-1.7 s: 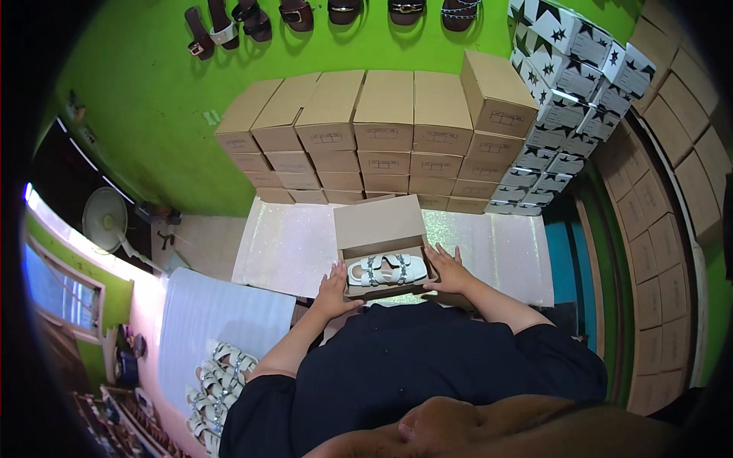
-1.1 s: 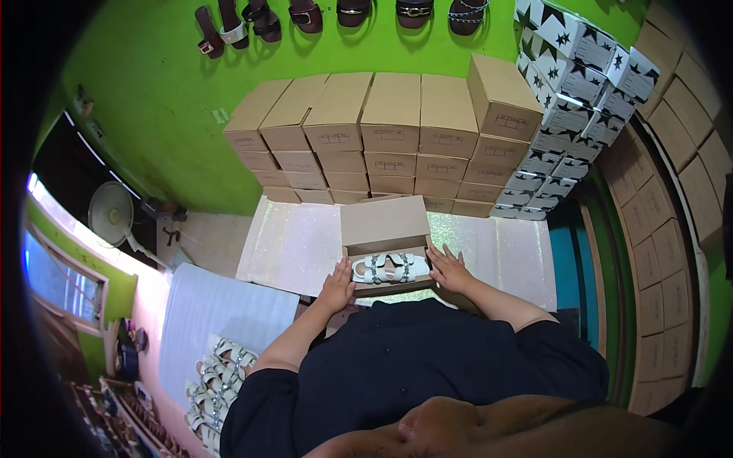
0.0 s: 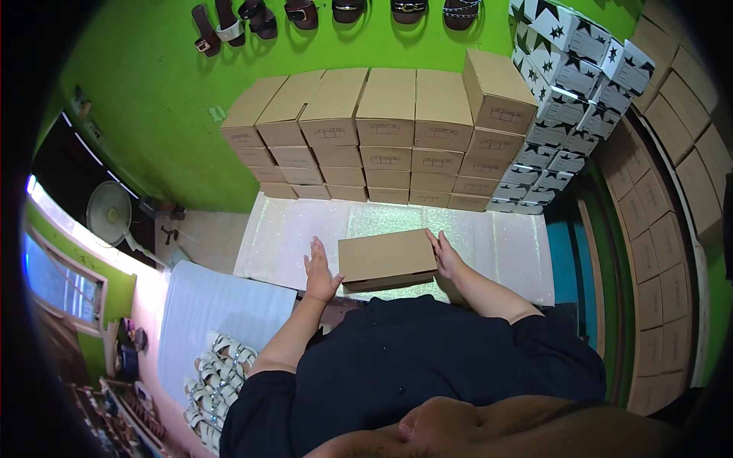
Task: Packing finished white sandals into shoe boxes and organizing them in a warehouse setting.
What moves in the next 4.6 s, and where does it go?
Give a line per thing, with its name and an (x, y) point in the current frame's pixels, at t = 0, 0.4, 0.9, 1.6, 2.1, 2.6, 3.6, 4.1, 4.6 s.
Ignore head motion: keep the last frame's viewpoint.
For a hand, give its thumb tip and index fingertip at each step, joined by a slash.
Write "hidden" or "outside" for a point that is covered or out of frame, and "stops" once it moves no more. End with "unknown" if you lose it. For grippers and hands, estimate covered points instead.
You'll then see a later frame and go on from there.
brown cardboard shoe box: (388, 260) (387, 259) (384, 257) (375, 252) (349, 251) (339, 259) (559, 452) hidden hidden
left hand: (349, 273)/(318, 240) (373, 285)/(369, 247) (373, 280)/(365, 247) (352, 277)/(344, 244) (325, 267)/(321, 250) (354, 296)/(342, 259) (500, 425)/(541, 423) (540, 420)/(572, 416) (533, 420)/(565, 417)
right hand: (441, 230)/(424, 230) (439, 233)/(423, 232) (438, 234)/(423, 234) (418, 258)/(406, 235) (379, 268)/(367, 238) (366, 285)/(360, 250) outside/(575, 453) unknown

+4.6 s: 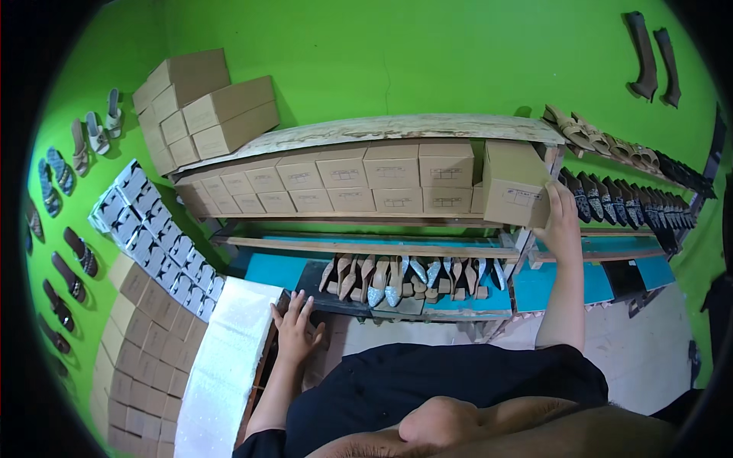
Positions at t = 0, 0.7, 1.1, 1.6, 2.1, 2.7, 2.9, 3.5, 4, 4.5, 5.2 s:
brown cardboard shoe box: (515, 183) (496, 166) (500, 166) (500, 166) (500, 166) (500, 166) (500, 166) (500, 166) hidden hidden hidden
left hand: (321, 328)/(311, 299) (305, 349)/(298, 324) (307, 351)/(302, 327) (306, 351)/(301, 326) (284, 364)/(275, 341) (223, 361)/(211, 345) (211, 362)/(199, 347) (201, 353)/(190, 340) (201, 344)/(188, 334) (202, 356)/(188, 349) (198, 349)/(184, 341)
right hand: (542, 227)/(549, 184) (506, 191)/(520, 156) (495, 189)/(499, 158) (445, 178)/(449, 154) (381, 178)/(375, 153) (300, 179)/(300, 156) (282, 182)/(283, 159) (239, 194)/(232, 174) (206, 196)/(198, 185) (199, 197)/(199, 189) (195, 177)/(190, 155)

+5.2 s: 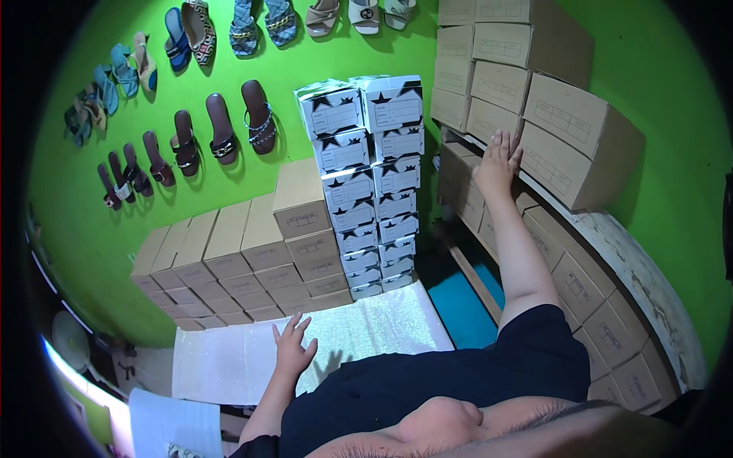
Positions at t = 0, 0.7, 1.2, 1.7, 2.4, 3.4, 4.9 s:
brown cardboard shoe box: (301, 199) (301, 199) (301, 197) (298, 191) (267, 239) (294, 343) (326, 351)
left hand: (315, 344)/(308, 322) (314, 365)/(304, 344) (244, 367)/(235, 347) (216, 370)/(207, 352) (219, 357)/(208, 336) (270, 366)/(262, 353) (315, 367)/(312, 343)
right hand: (479, 165)/(491, 134) (379, 286)/(370, 258) (294, 250)/(295, 216) (296, 223)/(289, 184) (296, 292)/(274, 278) (349, 355)/(333, 336) (367, 376)/(348, 364)

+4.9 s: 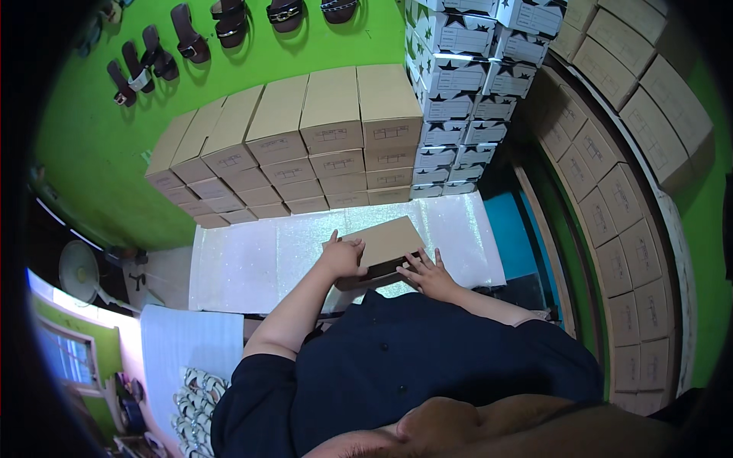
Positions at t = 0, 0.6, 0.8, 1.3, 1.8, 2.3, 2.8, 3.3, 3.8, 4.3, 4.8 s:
brown cardboard shoe box: (378, 252) (370, 244) stops
left hand: (363, 270)/(361, 242) (340, 246)/(332, 216) (341, 268)/(336, 236) (329, 269)/(325, 246) (344, 287)/(323, 247) (343, 287)/(336, 282) (334, 298)/(325, 277) (263, 366)/(233, 346) (203, 430)/(173, 423) outside (209, 451)/(190, 447)
right hand: (414, 285)/(398, 269) (408, 285)/(396, 268) (407, 261)/(404, 244) (418, 253)/(416, 238) (412, 268)/(416, 239) (412, 271)/(406, 259) (411, 268)/(407, 258) (326, 297)/(319, 269) (235, 409)/(205, 397) (225, 435)/(215, 442) (226, 441)/(219, 442)

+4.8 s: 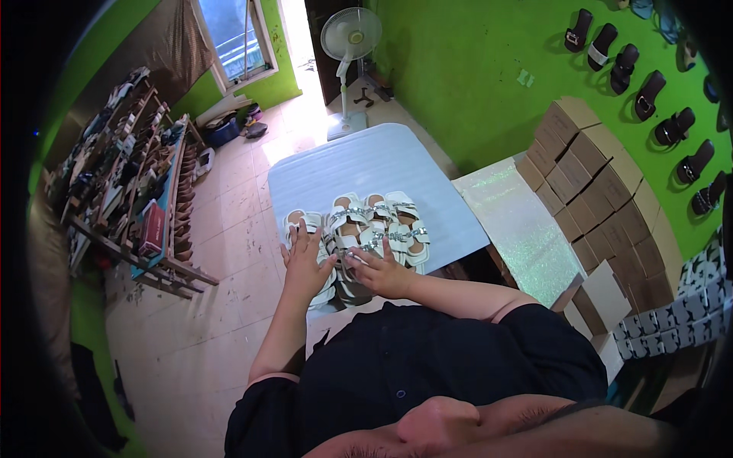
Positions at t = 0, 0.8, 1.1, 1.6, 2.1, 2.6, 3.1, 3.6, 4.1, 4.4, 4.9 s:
pair of white sandals: (350, 235) (405, 224) (522, 229) (618, 313) (608, 327) (596, 319) (600, 321) (605, 325) stops
left hand: (334, 259)/(318, 231) (360, 243)/(348, 210) (433, 241)/(428, 205) (544, 288)/(553, 260) (550, 322)/(557, 308) (547, 314)/(554, 304) (563, 319)/(572, 315) (564, 315)/(562, 312) (555, 307)/(571, 292) (542, 305)/(556, 277) (538, 308)/(556, 282)
right hand: (362, 277)/(356, 269) (430, 254)/(411, 244) (514, 270)/(507, 256) (591, 338)/(592, 327) (588, 344)/(584, 339) (578, 337)/(578, 331) (569, 331)/(569, 330) (573, 336)/(573, 336) (583, 342)/(594, 334) (574, 346)/(590, 341) (563, 347)/(585, 334)

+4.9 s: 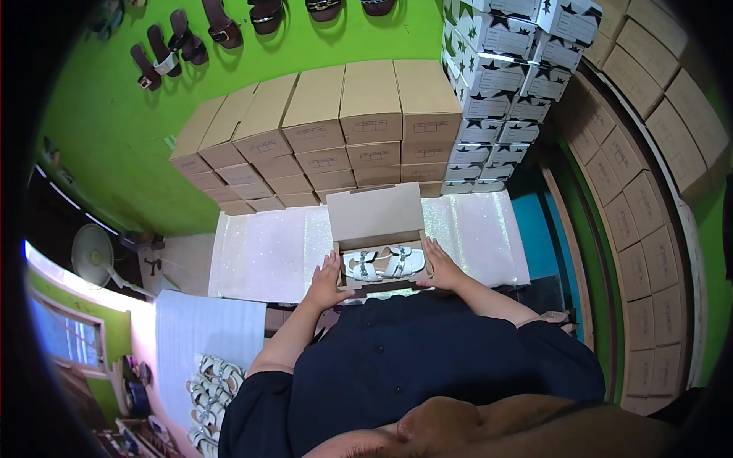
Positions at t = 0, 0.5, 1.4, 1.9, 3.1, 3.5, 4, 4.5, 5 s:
brown cardboard shoe box: (380, 250) (379, 248) (383, 257) (378, 258) (364, 255) (360, 260) (395, 267) (471, 247) (553, 176)
left hand: (352, 291)/(339, 255) (347, 278)/(338, 254) (325, 273)/(303, 248) (368, 285)/(357, 244) (342, 278)/(336, 246) (352, 285)/(355, 248) (378, 283)/(392, 242) (404, 259)/(413, 215) (417, 233)/(415, 186)
right hand: (418, 279)/(425, 241) (417, 267)/(423, 238) (437, 229)/(422, 224) (429, 237)/(417, 232) (415, 267)/(396, 248) (399, 292)/(390, 256) (417, 302)/(430, 252) (486, 285)/(507, 240) (544, 211)/(548, 187)

